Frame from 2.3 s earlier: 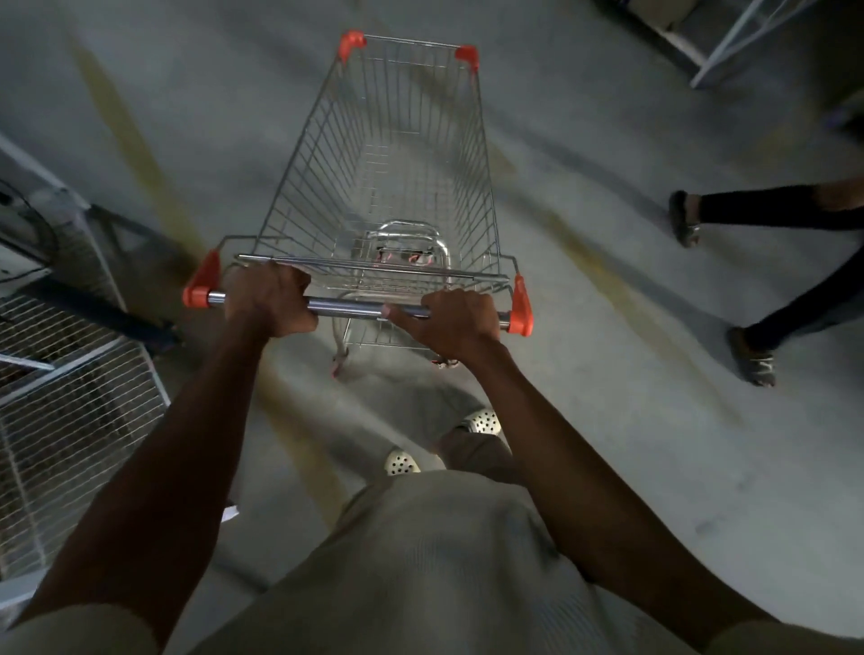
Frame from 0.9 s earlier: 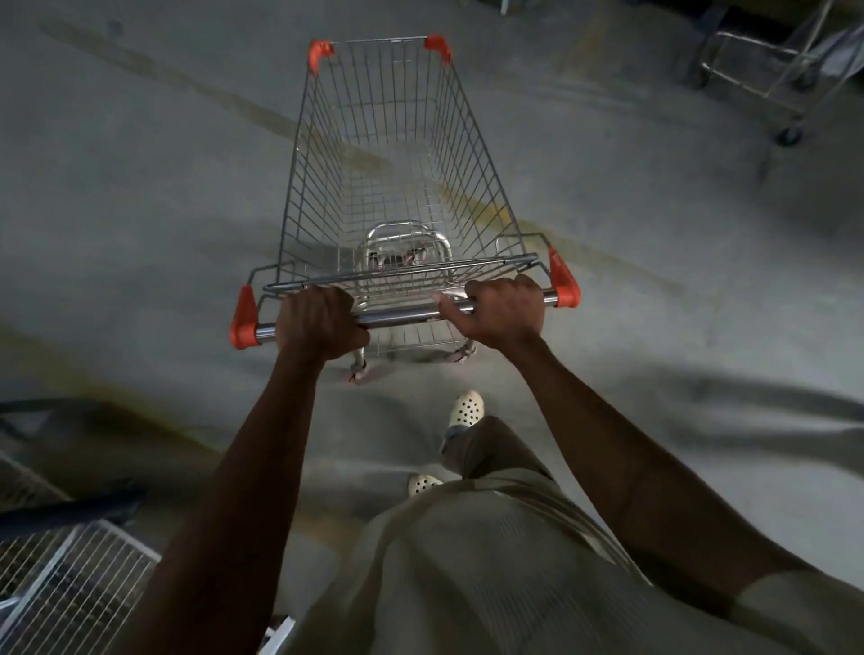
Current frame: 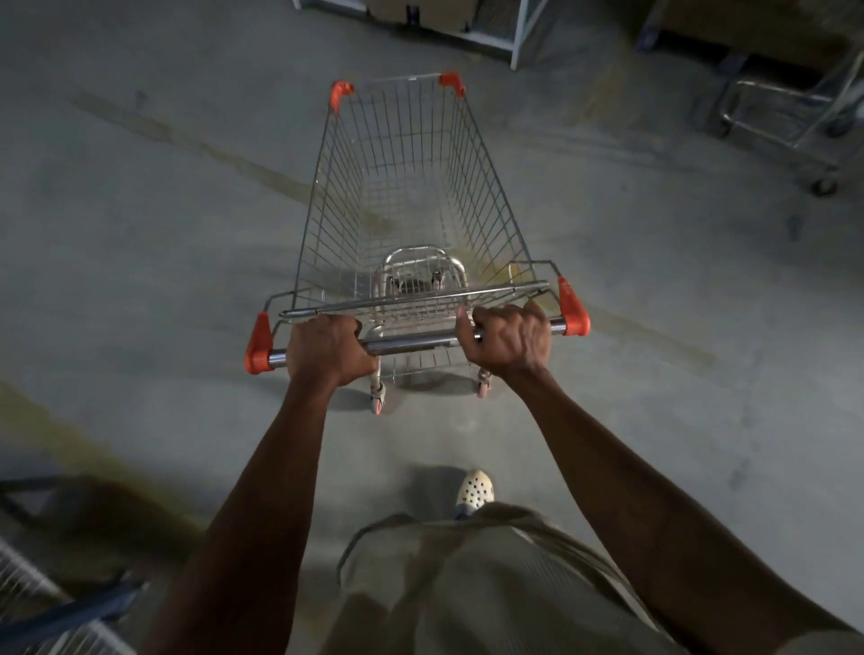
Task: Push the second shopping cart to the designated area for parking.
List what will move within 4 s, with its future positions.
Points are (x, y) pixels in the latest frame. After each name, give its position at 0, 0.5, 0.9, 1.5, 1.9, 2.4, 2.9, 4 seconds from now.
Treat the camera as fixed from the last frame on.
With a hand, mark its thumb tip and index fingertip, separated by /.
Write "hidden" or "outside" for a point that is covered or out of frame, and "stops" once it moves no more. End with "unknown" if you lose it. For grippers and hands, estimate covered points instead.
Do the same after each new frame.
wire shopping cart with red corners: (409, 232) (434, 104) (473, 5) outside outside outside outside outside
left hand: (368, 358)/(350, 349) (385, 203)/(371, 194) (409, 89)/(396, 77) outside outside outside outside outside
right hand: (468, 302)/(491, 328) (476, 165)/(491, 196) (487, 69)/(493, 108) outside/(540, 1) outside outside outside outside

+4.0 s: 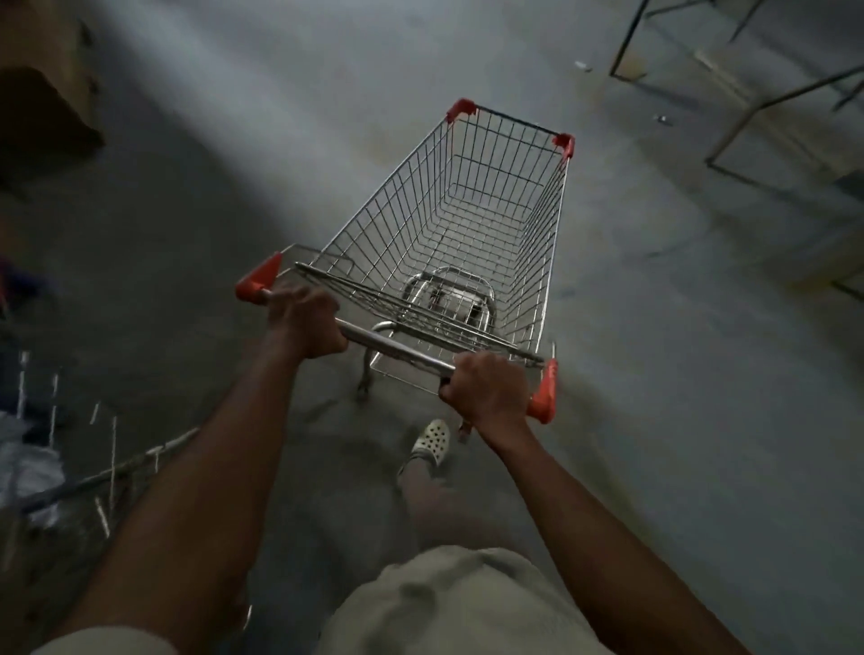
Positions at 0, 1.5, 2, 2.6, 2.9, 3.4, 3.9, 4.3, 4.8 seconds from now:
wire shopping cart with red corners: (462, 254) outside outside outside outside outside outside outside outside
left hand: (341, 341)/(323, 329) (592, 11)/(572, 27) outside outside outside outside outside outside outside
right hand: (451, 373)/(461, 376) (647, 25)/(650, 28) outside outside outside outside outside outside outside

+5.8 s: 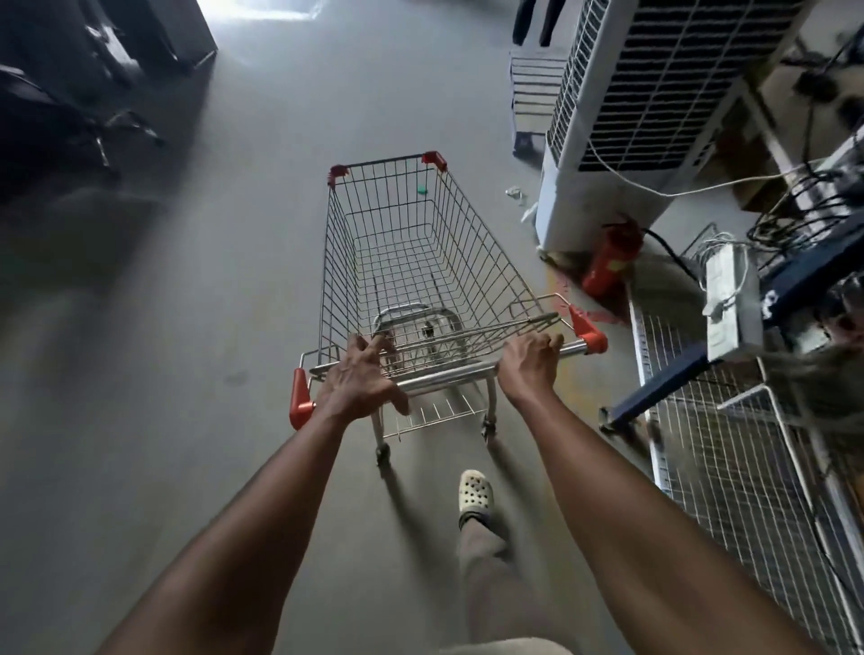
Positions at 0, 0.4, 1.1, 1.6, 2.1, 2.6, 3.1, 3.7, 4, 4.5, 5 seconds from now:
wire shopping cart with red corners: (409, 288) (394, 142) (365, 13) outside outside outside outside outside outside outside outside
left hand: (414, 404)/(396, 351) (401, 247)/(382, 226) (373, 102)/(363, 88) (365, 34)/(357, 28) outside outside outside outside outside outside outside
right hand: (520, 352)/(518, 357) (478, 222)/(478, 227) (431, 79)/(428, 84) (414, 20)/(413, 27) outside outside outside outside outside outside outside

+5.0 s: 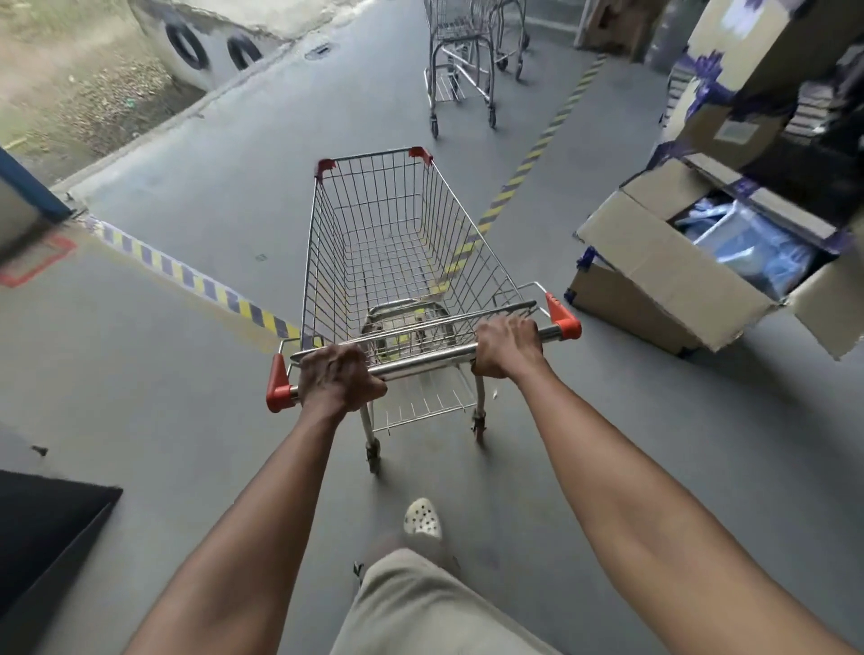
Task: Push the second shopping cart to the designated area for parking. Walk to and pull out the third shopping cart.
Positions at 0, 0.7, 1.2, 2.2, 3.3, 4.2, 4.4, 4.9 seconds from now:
wire shopping cart with red corners: (398, 281) (446, 70) (450, 11) outside (425, 1) hidden hidden hidden
left hand: (383, 380)/(355, 379) (424, 159)/(410, 163) (445, 92)/(433, 94) (458, 5)/outside (432, 128)/(429, 139) (345, 322)/(342, 315) (333, 411)/(326, 402) outside
right hand: (489, 351)/(492, 345) (488, 148)/(491, 143) (496, 70)/(498, 70) outside (429, 119)/(414, 123) (330, 310)/(332, 313) (288, 401)/(296, 382) outside

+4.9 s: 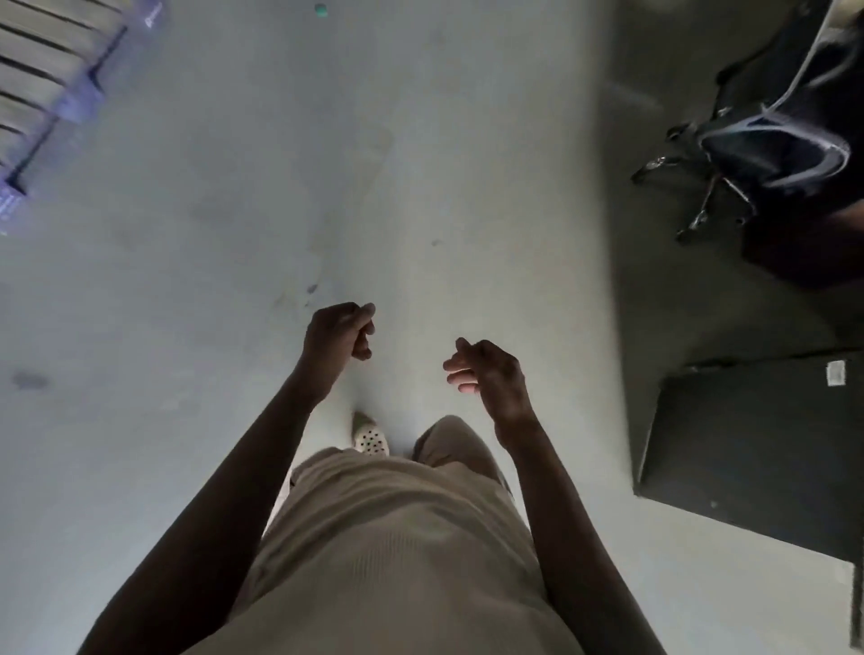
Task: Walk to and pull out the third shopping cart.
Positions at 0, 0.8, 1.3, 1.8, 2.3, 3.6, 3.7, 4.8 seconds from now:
left hand: (371, 311)/(370, 336) outside outside outside outside outside outside outside
right hand: (458, 346)/(454, 368) outside outside outside outside outside outside outside

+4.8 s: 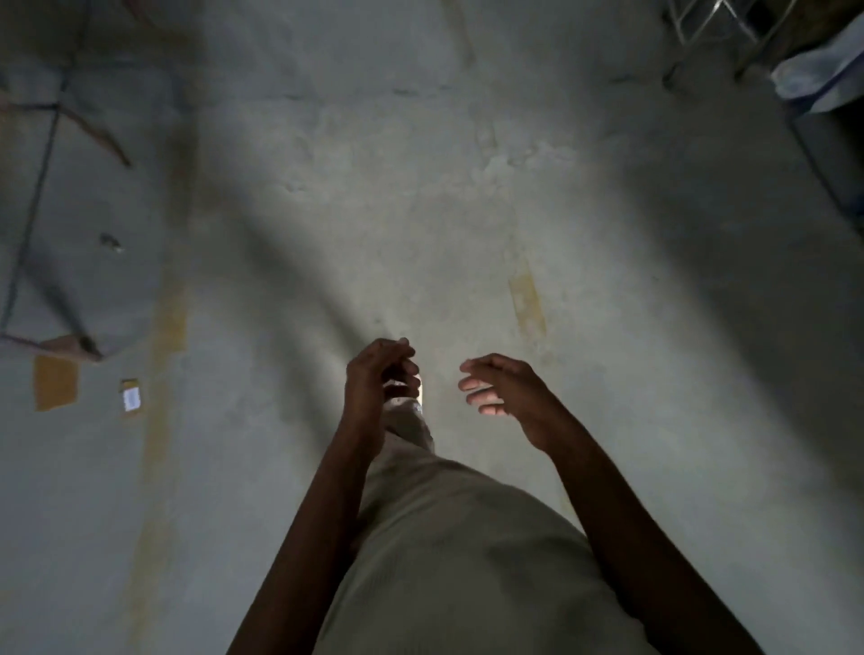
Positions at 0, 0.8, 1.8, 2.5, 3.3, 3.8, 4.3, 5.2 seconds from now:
wire shopping cart missing one red corner: (715, 27) (715, 27) (715, 27) outside outside outside outside outside
left hand: (405, 349)/(414, 358) outside/(652, 14) outside outside outside outside outside outside
right hand: (467, 364)/(463, 371) outside outside outside outside outside outside outside

